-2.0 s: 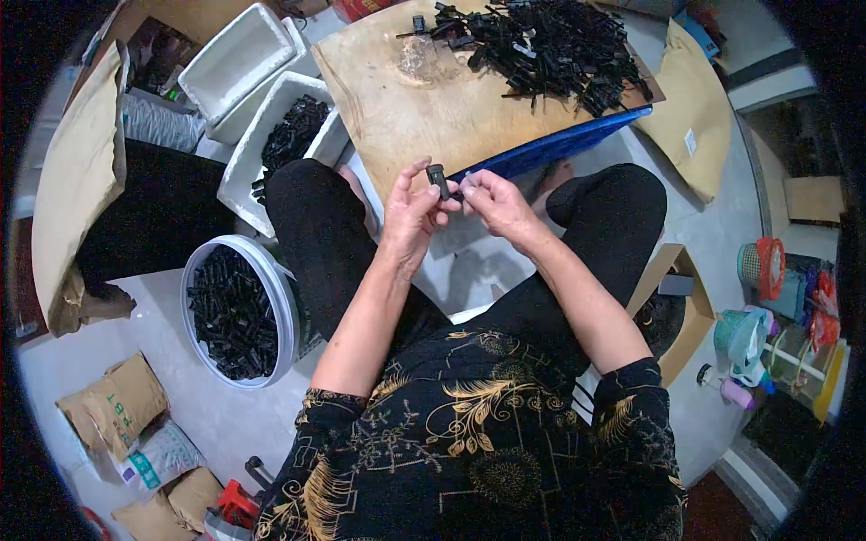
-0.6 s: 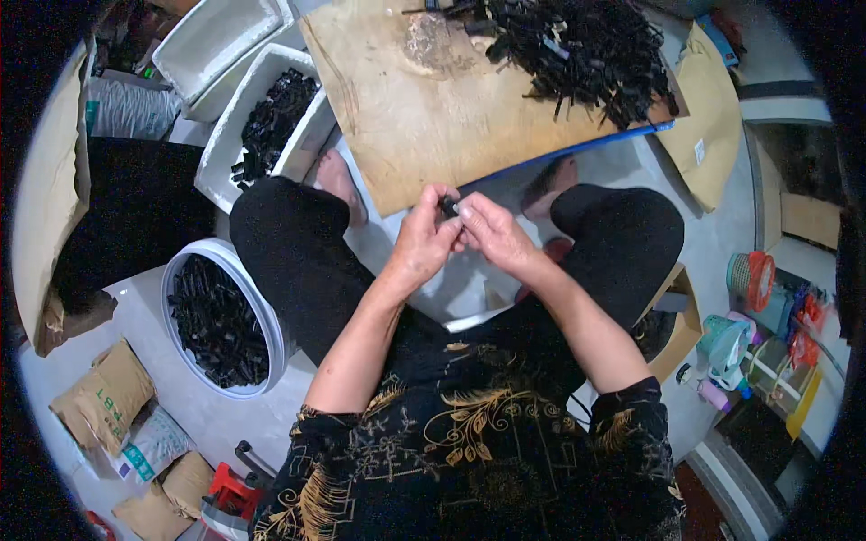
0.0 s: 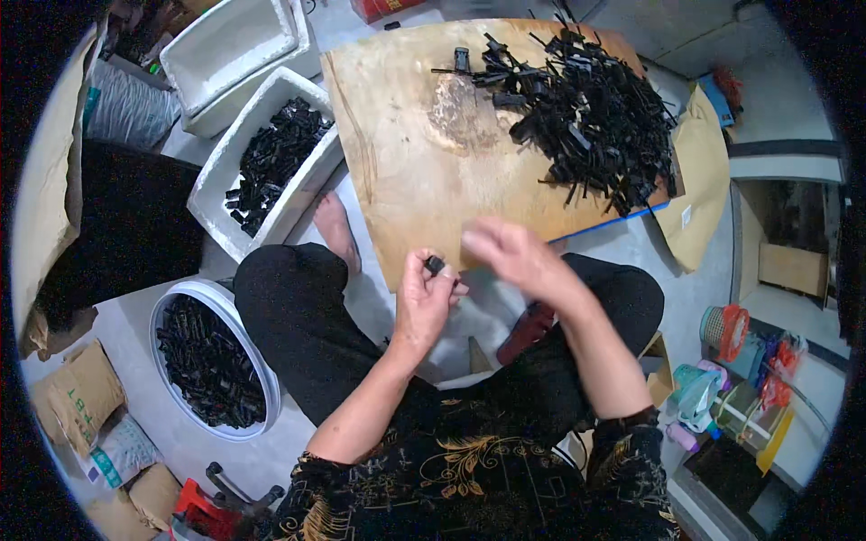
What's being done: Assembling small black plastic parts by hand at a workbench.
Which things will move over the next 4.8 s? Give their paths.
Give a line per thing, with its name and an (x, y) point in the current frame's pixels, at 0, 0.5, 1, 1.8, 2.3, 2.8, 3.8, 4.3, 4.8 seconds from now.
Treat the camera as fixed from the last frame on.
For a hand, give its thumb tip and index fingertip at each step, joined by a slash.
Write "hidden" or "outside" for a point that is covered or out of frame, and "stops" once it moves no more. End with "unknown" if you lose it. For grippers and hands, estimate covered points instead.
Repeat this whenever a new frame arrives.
small black plastic part: (434, 265) (437, 282) (439, 299) hidden hidden hidden hidden hidden hidden
small black plastic part: (461, 61) (457, 138) (452, 230) (486, 282) (475, 272) (473, 267) (461, 260) (464, 266) (462, 268)
left hand: (451, 268)/(441, 259) (454, 268)/(464, 288) (442, 259)/(435, 229) (487, 311)/(493, 270) (473, 292)/(481, 266) (471, 285)/(475, 259) (465, 282)/(465, 257) (468, 285)/(468, 263) (460, 285)/(463, 264)
right hand: (469, 239)/(473, 242) (466, 78)/(460, 72) (465, 246)/(466, 240) (489, 295)/(496, 292) (498, 280)/(483, 276) (481, 281)/(474, 265) (473, 277)/(461, 263) (475, 281)/(463, 264) (468, 276)/(456, 266)

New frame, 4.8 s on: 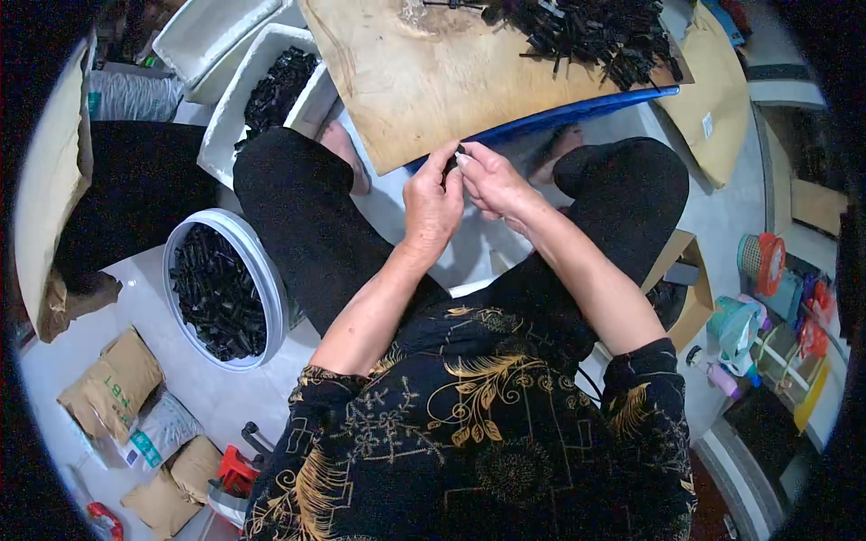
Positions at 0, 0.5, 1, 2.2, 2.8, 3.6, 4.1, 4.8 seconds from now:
small black plastic part: hidden (427, 196) (440, 210) hidden hidden hidden hidden hidden
small black plastic part: (456, 154) (438, 148) (466, 163) (445, 169) (406, 144) hidden hidden hidden
small black plastic part: hidden hidden hidden hidden hidden hidden (467, 87) (473, 169)
left hand: (455, 169)/(454, 146) (435, 153)/(429, 125) (459, 171)/(462, 140) (458, 181)/(450, 166) (419, 147)/(406, 132) (366, 63)/(388, 62) (425, 89)/(457, 91) (469, 170)/(489, 178)
right hand: (461, 157)/(449, 152) (470, 156)/(467, 154) (481, 155)/(477, 160) (461, 173)/(458, 185) (478, 133)/(477, 130) (545, 15)/(553, 9) (489, 97)/(482, 81) (500, 141)/(480, 158)

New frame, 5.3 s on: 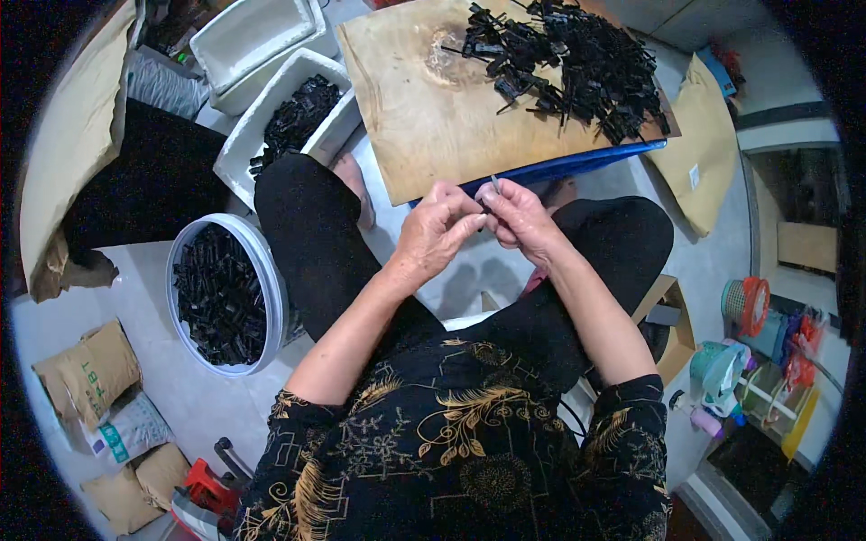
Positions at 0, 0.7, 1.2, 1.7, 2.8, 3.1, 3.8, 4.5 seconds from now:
small black plastic part: (483, 206) (467, 195) (468, 188) (462, 191) (470, 208) (459, 199) (444, 190) (441, 217)
left hand: (479, 220)/(476, 216) (476, 208)/(473, 191) (471, 202)/(474, 183) (462, 197)/(464, 177) (479, 228)/(483, 196) (470, 214)/(468, 191) (454, 201)/(448, 184) (442, 185)/(451, 195)
right hand: (486, 193)/(482, 202) (489, 188)/(474, 190) (476, 195)/(466, 183) (469, 191)/(464, 179) (475, 206)/(477, 214) (475, 202)/(471, 217) (457, 195)/(458, 204) (528, 102)/(528, 100)

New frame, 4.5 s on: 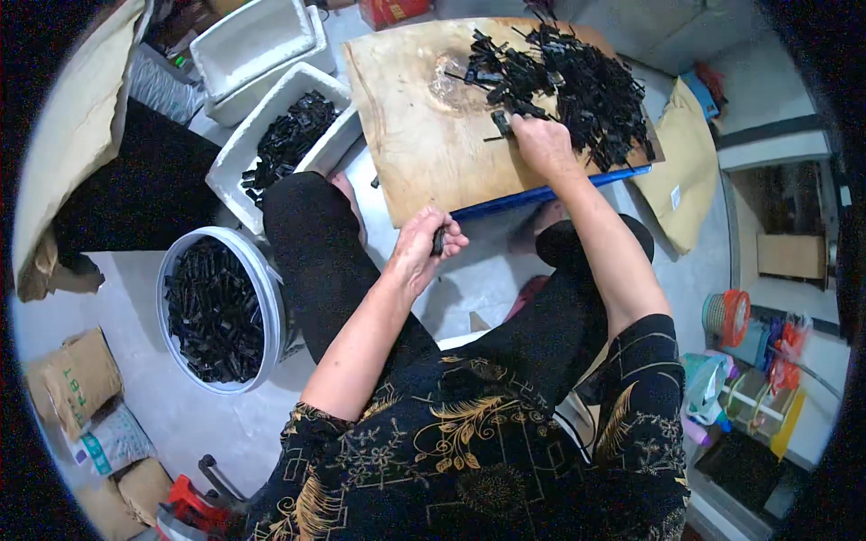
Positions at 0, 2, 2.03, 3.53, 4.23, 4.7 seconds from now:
small black plastic part: (438, 241) (437, 270) (437, 270) hidden hidden hidden
small black plastic part: (502, 123) (478, 223) (478, 223) (459, 207) stops
left hand: (439, 210)/(448, 219) (474, 232)/(473, 222) (474, 233)/(473, 223) (458, 222)/(458, 203) (461, 218)/(459, 197) (459, 219)/(462, 197)
right hand: (521, 129)/(521, 128) (485, 208)/(478, 214) (485, 210)/(478, 216) (464, 216)/(454, 212) (466, 213)/(453, 200) (467, 211)/(457, 202)

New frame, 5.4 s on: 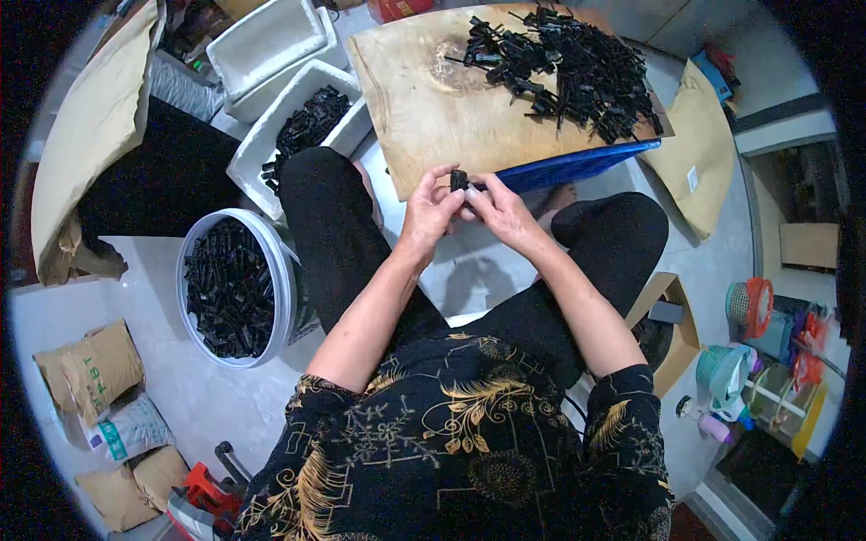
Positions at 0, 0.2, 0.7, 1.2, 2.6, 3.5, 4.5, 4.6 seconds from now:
small black plastic part: (459, 180) (450, 176) (459, 181) (474, 187) (447, 193) hidden hidden hidden
thin metal blade tool: hidden (481, 185) (488, 179) (497, 170) hidden hidden hidden hidden
left hand: (462, 194)/(458, 170) (454, 183)/(448, 162) (454, 186)/(455, 169) (466, 192)/(470, 175) (456, 203)/(450, 186) (323, 96)/(343, 102) (490, 131)/(478, 88) (491, 130)/(479, 88)
right hand: (472, 192)/(469, 184) (476, 195)/(475, 194) (477, 187)/(471, 188) (486, 180)/(486, 181) (458, 196)/(457, 205) (544, 107)/(551, 93) (472, 95)/(474, 98) (471, 95)/(473, 98)

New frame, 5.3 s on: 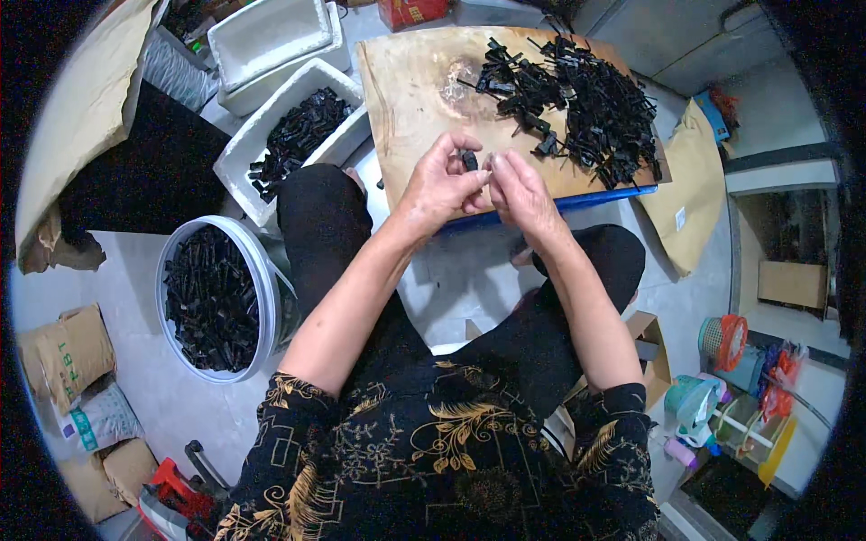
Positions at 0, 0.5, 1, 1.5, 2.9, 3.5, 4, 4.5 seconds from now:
small black plastic part: (468, 160) (463, 202) (458, 199) (445, 169) (468, 183) (462, 181) (460, 175) (453, 177)
left hand: (488, 172)/(477, 152) (477, 216)/(470, 194) (466, 212)/(460, 189) (456, 178)/(450, 159) (467, 197)/(472, 174) (466, 193)/(467, 166) (458, 188)/(463, 163) (455, 188)/(453, 165)
right hand: (498, 158)/(488, 173) (477, 209)/(472, 221) (470, 206)/(467, 209) (482, 179)/(478, 180) (478, 189)/(465, 186) (470, 181)/(460, 183) (467, 182)/(456, 181) (464, 181)/(450, 187)

